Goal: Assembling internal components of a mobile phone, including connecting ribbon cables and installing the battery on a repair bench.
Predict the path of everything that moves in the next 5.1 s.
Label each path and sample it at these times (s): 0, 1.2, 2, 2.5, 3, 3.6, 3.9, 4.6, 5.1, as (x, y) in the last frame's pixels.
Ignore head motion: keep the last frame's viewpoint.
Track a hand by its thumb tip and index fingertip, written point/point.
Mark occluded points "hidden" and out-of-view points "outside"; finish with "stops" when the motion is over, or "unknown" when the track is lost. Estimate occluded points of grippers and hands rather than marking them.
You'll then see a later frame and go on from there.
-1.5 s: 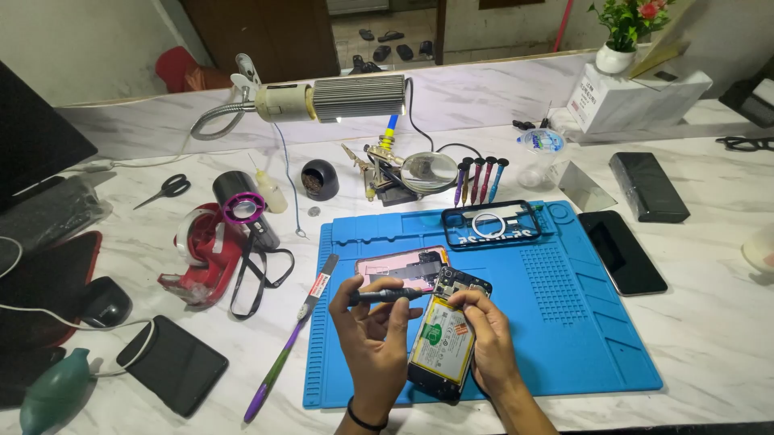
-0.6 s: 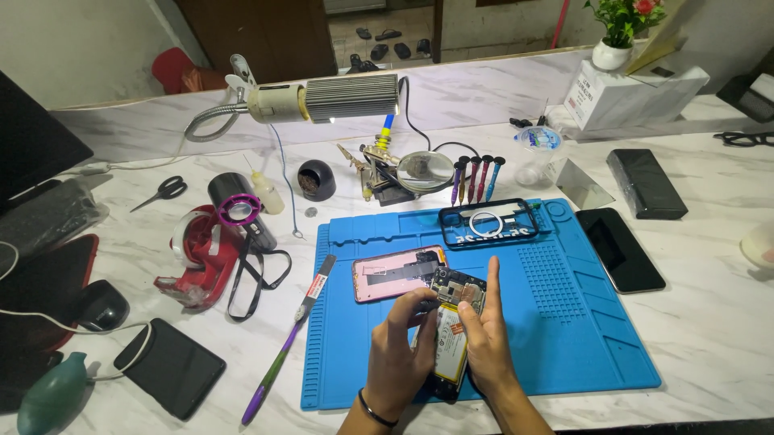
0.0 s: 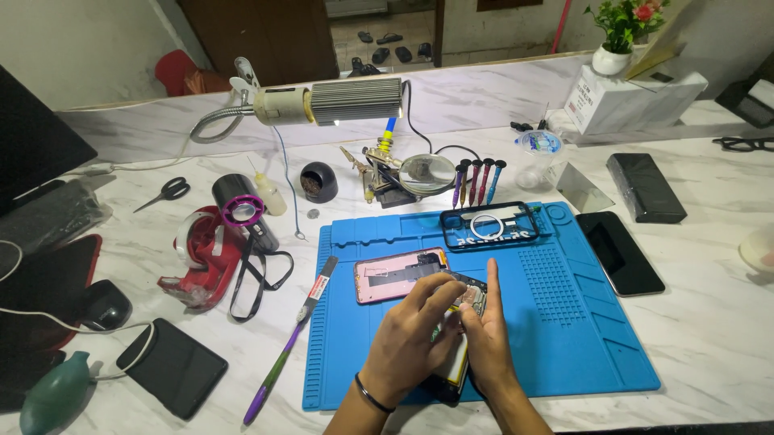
left hand: (455, 315)/(462, 289) (481, 280)/(465, 246) (465, 272)/(467, 245) (469, 271)/(459, 247) (477, 284)/(474, 256) (475, 294)/(471, 260) (462, 272)/(462, 250) (462, 278)/(458, 250) (457, 294)/(456, 263)

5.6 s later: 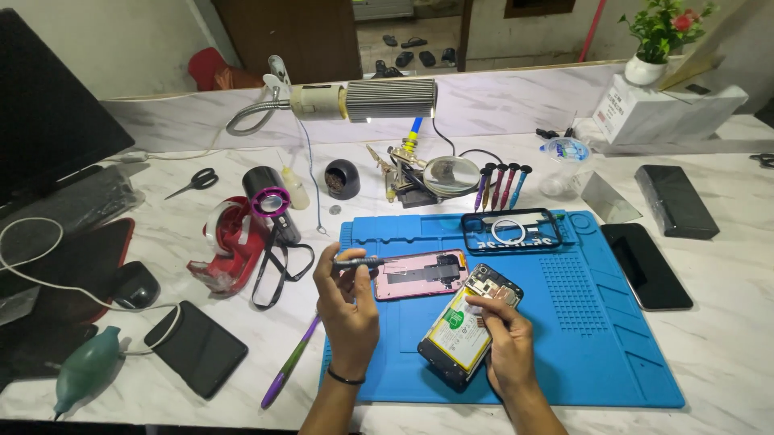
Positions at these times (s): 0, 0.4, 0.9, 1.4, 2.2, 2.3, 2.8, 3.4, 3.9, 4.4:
black precision screwdriver: (368, 262) (362, 284) (365, 285) (367, 285) hidden hidden hidden (387, 284) (425, 301) (439, 309)
left hand: (360, 271)/(337, 245) (359, 291)/(347, 268) (365, 292)/(358, 269) (373, 291)/(362, 276) (362, 307)/(390, 281) (363, 310)/(387, 290) (369, 314)/(383, 280) (372, 296)/(397, 254) (420, 312)/(421, 283) (429, 322)/(430, 294)
right hand: (484, 311)/(470, 303) (485, 313)/(474, 314) (484, 313)/(472, 314) (484, 312)/(472, 314) (483, 313)/(474, 313) (483, 312)/(473, 313) (482, 314)/(472, 314) (482, 316)/(477, 324) (477, 311)/(469, 310) (480, 302)/(466, 300)

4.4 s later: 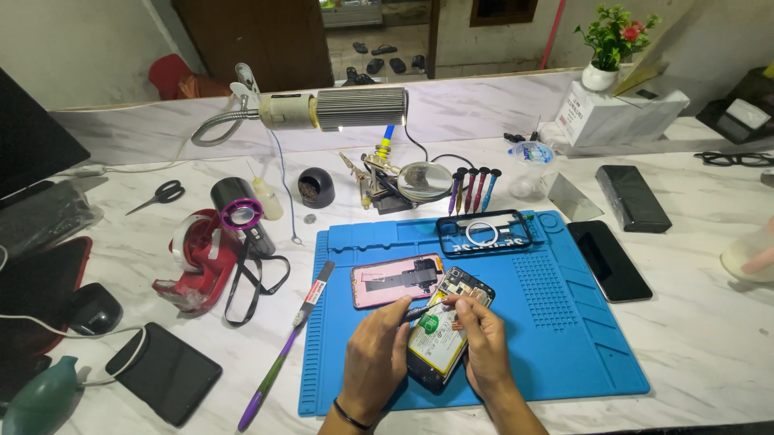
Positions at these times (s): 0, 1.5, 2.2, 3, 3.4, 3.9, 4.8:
black precision screwdriver: (417, 313) (405, 298) (415, 298) (416, 289) (416, 292) (394, 283) (439, 316)
left hand: (408, 326)/(408, 299) (423, 302)/(393, 272) (432, 305)/(406, 275) (432, 299)/(416, 267) (433, 300)/(417, 270) (405, 288)/(384, 258) (458, 318)/(454, 290)
right hand: (457, 303)/(444, 302) (466, 299)/(451, 316) (468, 300)/(455, 320) (462, 302)/(454, 324) (463, 301)/(454, 323) (454, 316)/(445, 315) (454, 311)/(500, 267)

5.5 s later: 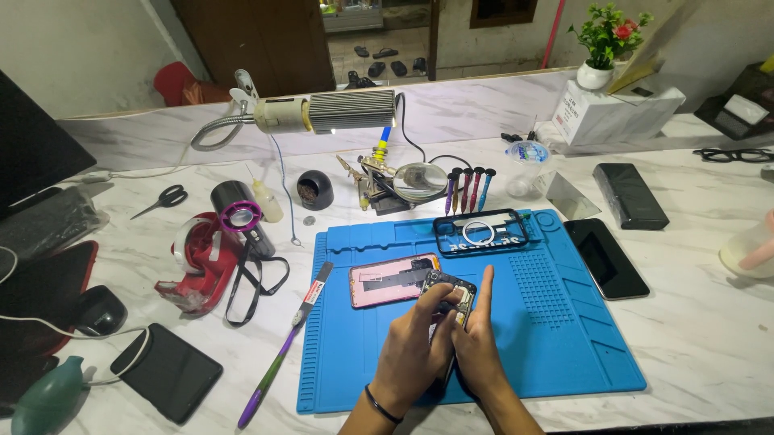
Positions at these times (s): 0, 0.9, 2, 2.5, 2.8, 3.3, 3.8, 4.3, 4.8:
black precision screwdriver: (435, 317) hidden (454, 292) (459, 295) (458, 295) (458, 296) (458, 292) hidden hidden
left hand: (452, 316)/(451, 288) (470, 294)/(461, 264) (479, 295)/(468, 265) (460, 308)/(479, 271) (471, 289)/(463, 263) (481, 292)/(476, 265) (452, 305)/(474, 265) (456, 294)/(469, 256) (472, 281)/(465, 258)

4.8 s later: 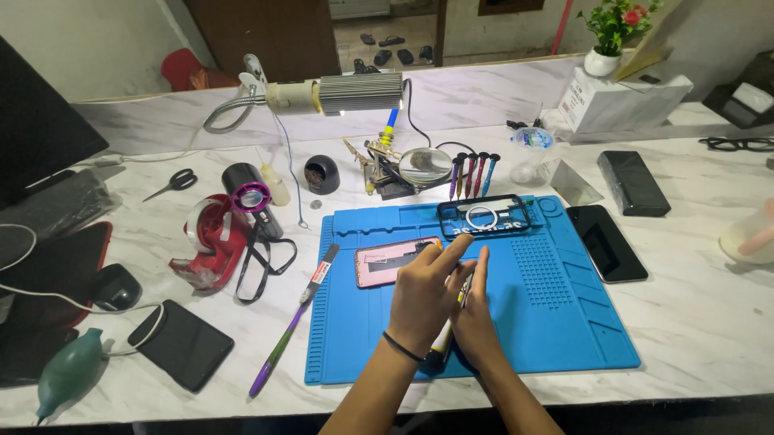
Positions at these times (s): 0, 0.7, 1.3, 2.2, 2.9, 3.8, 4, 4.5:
opened phone with exposed battery: (450, 319) (457, 321) (453, 321) (442, 311) (445, 304) stops
left hand: (475, 262)/(468, 239) (472, 270)/(468, 236) (463, 279)/(471, 245) (334, 259)/(315, 240) (340, 268)/(334, 249) (341, 269)/(333, 249) (339, 269)/(331, 250) (333, 264)/(324, 250)
right hand: (443, 282)/(488, 248) (458, 276)/(493, 251) (444, 287)/(491, 250) (449, 292)/(495, 247) (455, 292)/(450, 269) (455, 290)/(445, 284) (455, 291)/(447, 289) (454, 294)/(448, 292)

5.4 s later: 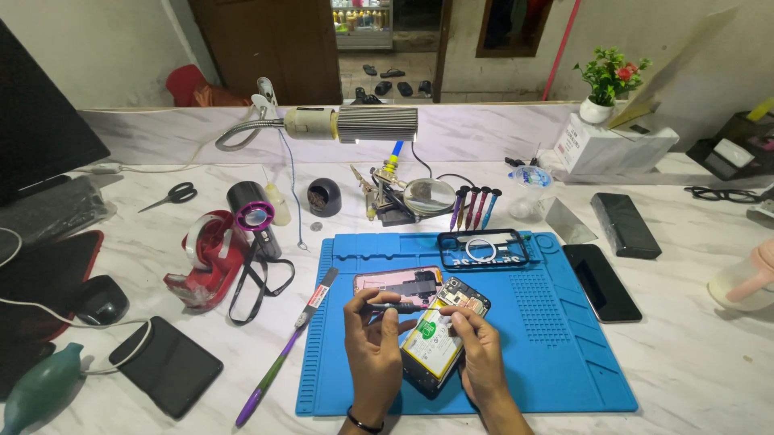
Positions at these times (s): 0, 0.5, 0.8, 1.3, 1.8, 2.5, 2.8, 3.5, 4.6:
black precision screwdriver: (397, 308) (407, 312) (405, 312) (417, 320) (420, 321) (418, 311) (413, 309) (397, 302) (408, 301)
left hand: (394, 312)/(380, 293) (406, 317)/(393, 295) (403, 316)/(390, 295) (415, 328)/(403, 308) (419, 329)/(407, 307) (415, 316)/(405, 288) (421, 317)/(402, 284) (404, 311)/(368, 277) (413, 310)/(394, 287)
right hand: (452, 316)/(442, 315) (451, 316)/(444, 319) (450, 316)/(447, 324) (460, 311)/(453, 331) (459, 312)/(455, 334) (455, 314)/(453, 339) (452, 316)/(451, 338) (465, 319)/(442, 317) (447, 324)/(496, 280)

